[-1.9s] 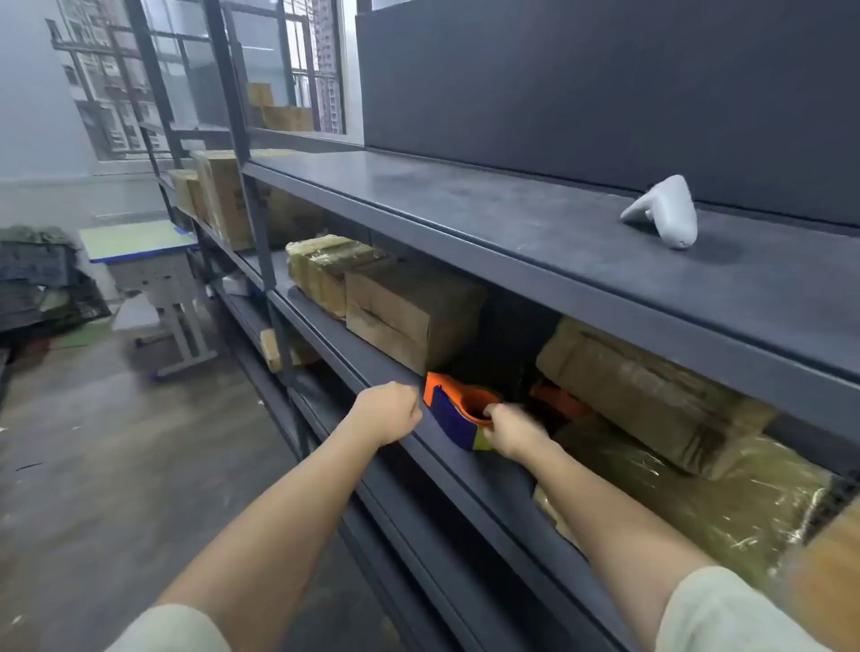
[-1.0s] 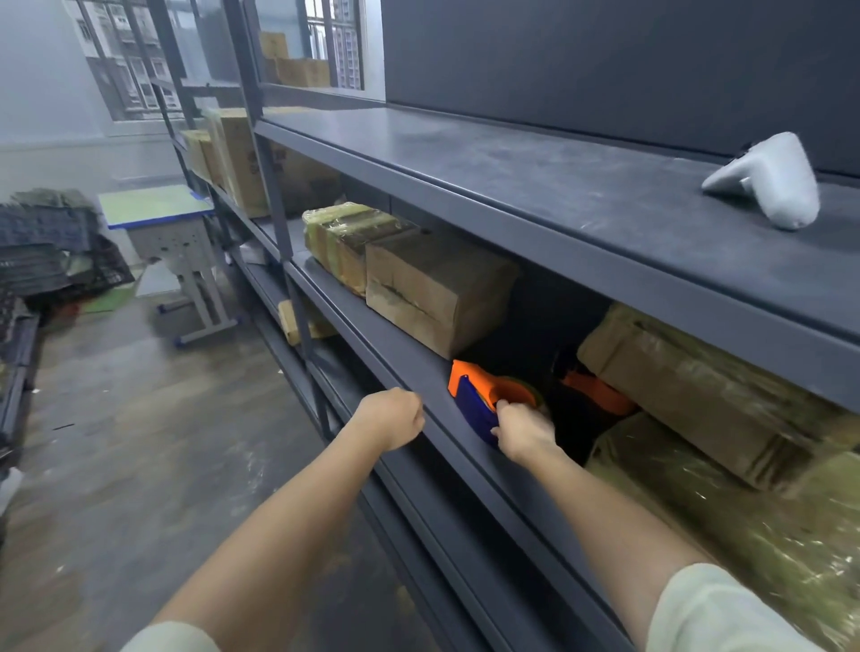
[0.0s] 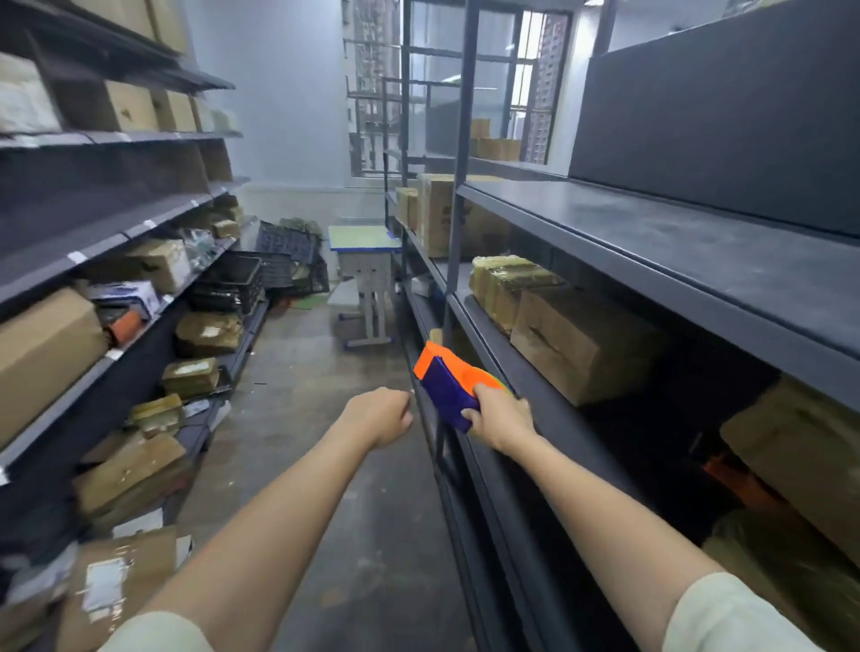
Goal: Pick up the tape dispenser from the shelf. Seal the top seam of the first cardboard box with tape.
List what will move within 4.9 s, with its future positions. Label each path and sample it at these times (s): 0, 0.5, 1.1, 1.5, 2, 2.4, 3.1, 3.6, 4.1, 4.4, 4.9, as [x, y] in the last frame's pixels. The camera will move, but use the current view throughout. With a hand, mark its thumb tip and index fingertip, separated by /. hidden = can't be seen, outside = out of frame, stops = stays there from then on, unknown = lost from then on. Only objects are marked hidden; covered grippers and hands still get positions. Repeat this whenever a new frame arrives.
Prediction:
orange and blue tape dispenser: [456, 386] [303, 380] [300, 401] [294, 378] [320, 327] [344, 274] [362, 231] [386, 201] [410, 178] [424, 172] [428, 186]
left hand: [405, 406]/[396, 411] [295, 382]/[303, 393] [288, 394]/[286, 398] [245, 363]/[247, 376] [277, 321]/[276, 331] [311, 258]/[308, 267] [336, 220]/[334, 226] [363, 199]/[362, 203] [395, 181]/[394, 185] [411, 177]/[409, 181] [418, 190]/[420, 190]
right hand: [464, 409]/[473, 407] [317, 399]/[330, 401] [292, 388]/[303, 400] [291, 362]/[296, 373] [317, 314]/[324, 325] [341, 262]/[346, 272] [361, 222]/[364, 230] [386, 195]/[388, 199] [410, 171]/[414, 176] [426, 168]/[426, 171] [422, 185]/[429, 184]

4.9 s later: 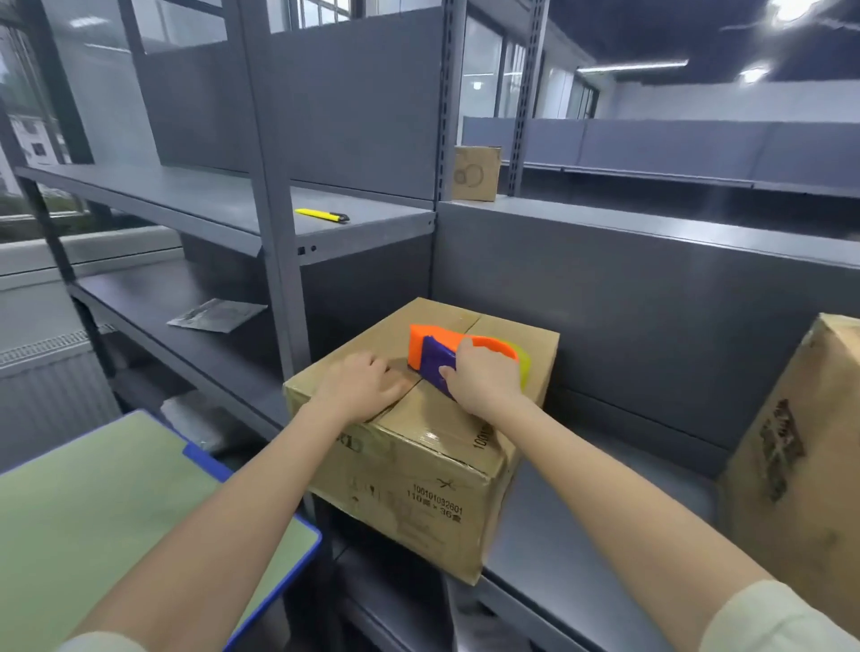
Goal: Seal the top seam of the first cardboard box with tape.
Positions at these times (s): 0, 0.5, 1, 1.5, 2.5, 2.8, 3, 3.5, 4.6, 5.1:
orange and blue tape dispenser: [465, 359] [482, 365] [526, 373] [526, 375] [545, 390] [545, 392] [544, 393] [569, 389] [518, 360] [504, 366]
medium printed cardboard box with red stripe: [422, 430] [434, 431] [490, 454] [491, 461] [496, 485] [492, 487] [489, 484] [510, 487] [531, 497] [531, 497]
left hand: [406, 376]/[388, 361] [422, 387]/[402, 375] [484, 418]/[447, 402] [469, 429]/[458, 385] [467, 415]/[453, 375] [466, 411]/[452, 372] [482, 420]/[451, 383] [511, 432]/[470, 407] [451, 341]/[449, 347] [448, 354]/[448, 360]
right hand: [441, 361]/[461, 347] [463, 371]/[482, 356] [520, 387]/[535, 368] [515, 397]/[534, 349] [513, 399]/[542, 389] [518, 402]/[546, 406] [548, 394]/[565, 399] [573, 387]/[588, 393] [511, 303]/[516, 329] [466, 341]/[480, 316]

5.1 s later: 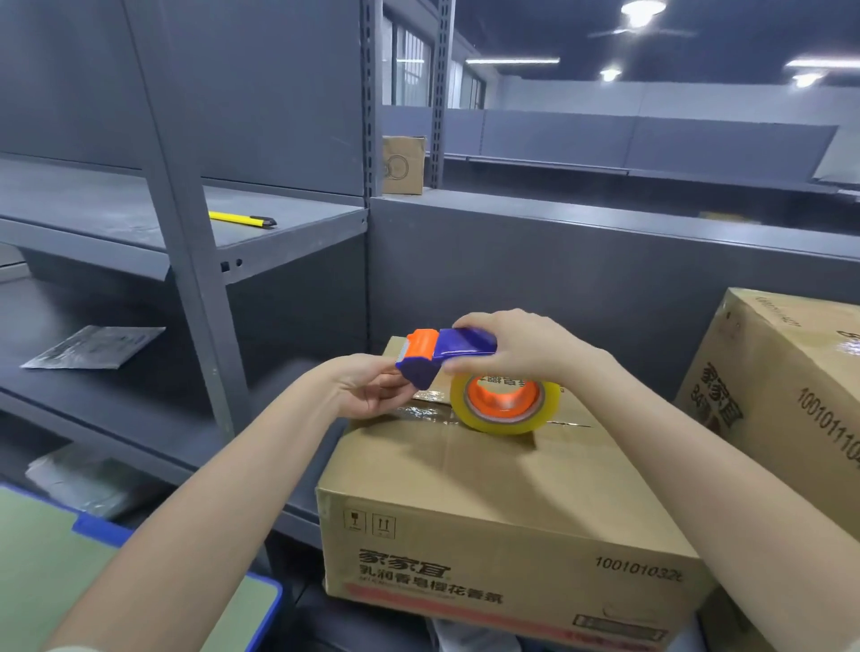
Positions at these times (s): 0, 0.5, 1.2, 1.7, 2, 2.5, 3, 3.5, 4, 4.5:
orange and blue tape dispenser: [484, 375] [484, 379] [517, 385] [507, 385] [505, 387] [500, 389] [492, 386] [481, 387] [592, 411] [580, 412]
medium printed cardboard box with red stripe: [508, 504] [508, 504] [508, 504] [508, 504] [508, 504] [508, 504] [508, 504] [486, 492] [473, 493] [480, 496]
left hand: [415, 368]/[417, 374] [406, 370]/[416, 371] [343, 358]/[334, 371] [342, 372]/[334, 389] [368, 397]/[355, 427] [355, 399]/[357, 403] [433, 432]/[400, 371] [408, 426]/[387, 367] [406, 426]/[387, 369] [506, 455]/[490, 391]
right hand: [444, 356]/[449, 323] [460, 379]/[423, 322] [477, 381]/[448, 341] [466, 381]/[441, 348] [464, 382]/[441, 351] [456, 385]/[433, 356] [447, 386]/[426, 356] [450, 382]/[421, 351] [552, 401]/[517, 366] [539, 402]/[505, 379]

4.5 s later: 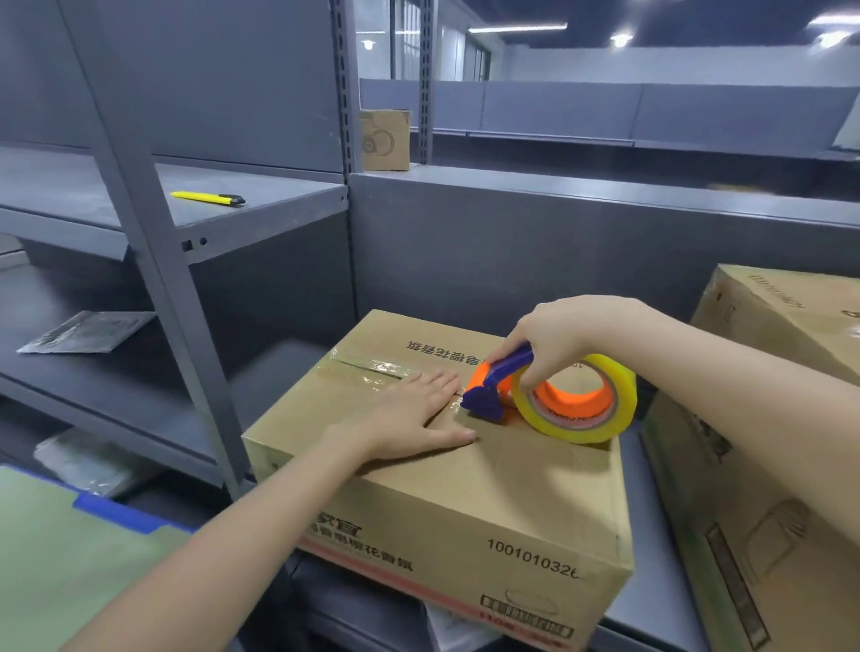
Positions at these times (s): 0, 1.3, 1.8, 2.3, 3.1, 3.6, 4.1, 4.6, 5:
orange and blue tape dispenser: [551, 389] [624, 420] [620, 429] [644, 457] [626, 462] [621, 456] [606, 488] [638, 360] [569, 344]
medium printed cardboard box with red stripe: [450, 473] [372, 451] [378, 449] [378, 449] [378, 449] [378, 449] [378, 449] [397, 461] [426, 478]
left hand: [476, 432]/[465, 369] [400, 419]/[408, 366] [546, 477]/[510, 388] [524, 466]/[501, 377] [525, 469]/[510, 385] [527, 468]/[508, 386] [545, 476]/[561, 407] [580, 434]/[576, 385] [472, 403]/[479, 373]
right hand: [509, 379]/[477, 356] [578, 405]/[540, 361] [576, 415]/[536, 371] [616, 442]/[566, 388] [582, 455]/[543, 424] [571, 444]/[547, 424] [562, 485]/[557, 461] [607, 308]/[586, 289] [532, 336]/[534, 283]

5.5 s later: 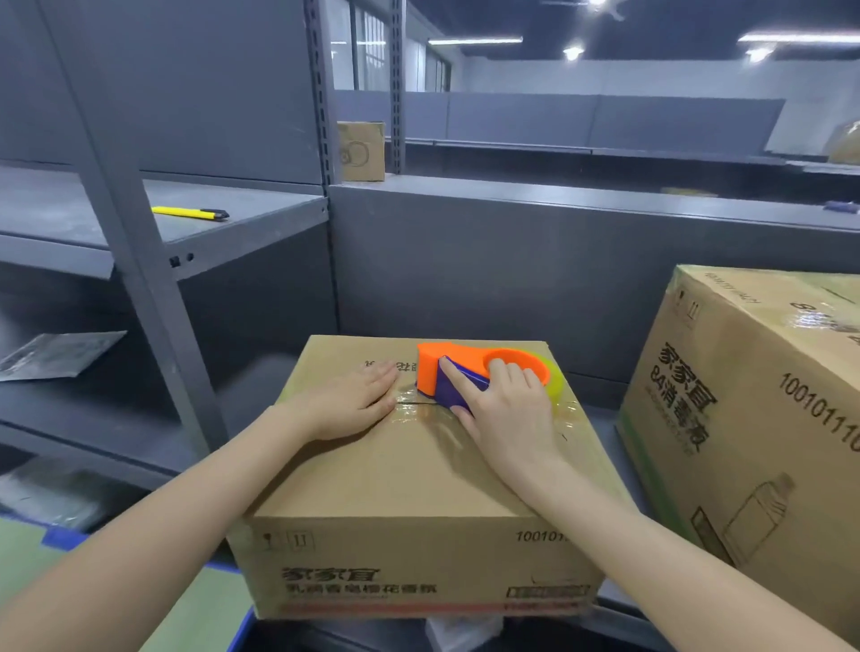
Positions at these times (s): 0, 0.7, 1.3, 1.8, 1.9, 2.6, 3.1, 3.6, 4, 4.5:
orange and blue tape dispenser: [486, 375] [496, 364] [472, 394] [485, 358] [483, 356] [493, 365] [470, 399] [464, 417] [485, 441] [553, 457]
medium printed cardboard box with red stripe: [430, 473] [462, 486] [459, 478] [483, 452] [481, 453] [464, 465] stops
left hand: [394, 398]/[398, 366] [427, 416]/[408, 381] [372, 387]/[372, 361] [397, 403]/[392, 394] [403, 392]/[411, 374] [419, 356]/[431, 365] [406, 382]/[406, 386] [361, 401]/[380, 401] [326, 389]/[324, 415] [324, 404]/[308, 430]
right hand: [462, 413]/[457, 364] [508, 391]/[498, 346] [444, 433]/[455, 388] [502, 377]/[519, 354] [481, 371]/[499, 342] [469, 319]/[473, 314] [435, 402]/[435, 326] [458, 405]/[412, 333] [470, 428]/[412, 358] [509, 449]/[461, 386]

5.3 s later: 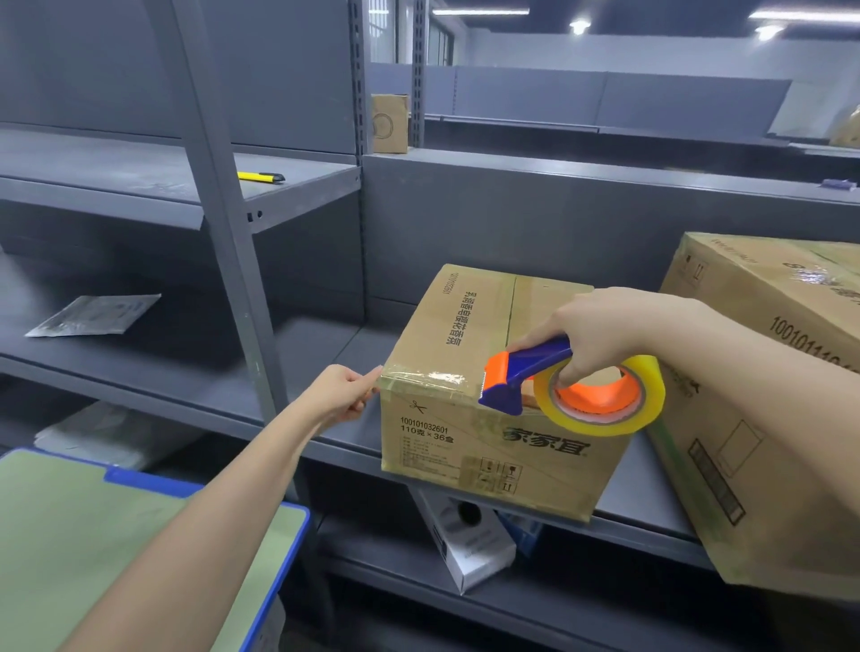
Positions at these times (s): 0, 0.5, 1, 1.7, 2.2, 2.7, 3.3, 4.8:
orange and blue tape dispenser: [575, 384] [573, 382] [556, 378] [611, 389] [679, 427] [673, 427] [669, 469] [641, 523]
medium printed cardboard box with red stripe: [500, 393] [500, 393] [500, 393] [488, 388] [502, 389] [500, 390] [481, 390] [489, 383]
left hand: [387, 365]/[368, 400] [363, 372]/[377, 381] [430, 413]/[436, 375] [418, 396]/[427, 375] [422, 387]/[430, 355] [506, 443]/[521, 411] [464, 415]/[476, 383] [525, 460]/[558, 410]
right hand: [541, 376]/[494, 337] [539, 380]/[495, 347] [520, 370]/[483, 340] [582, 379]/[527, 342] [650, 410]/[585, 369] [629, 419]/[580, 368] [636, 457]/[581, 388] [590, 500]/[561, 470]

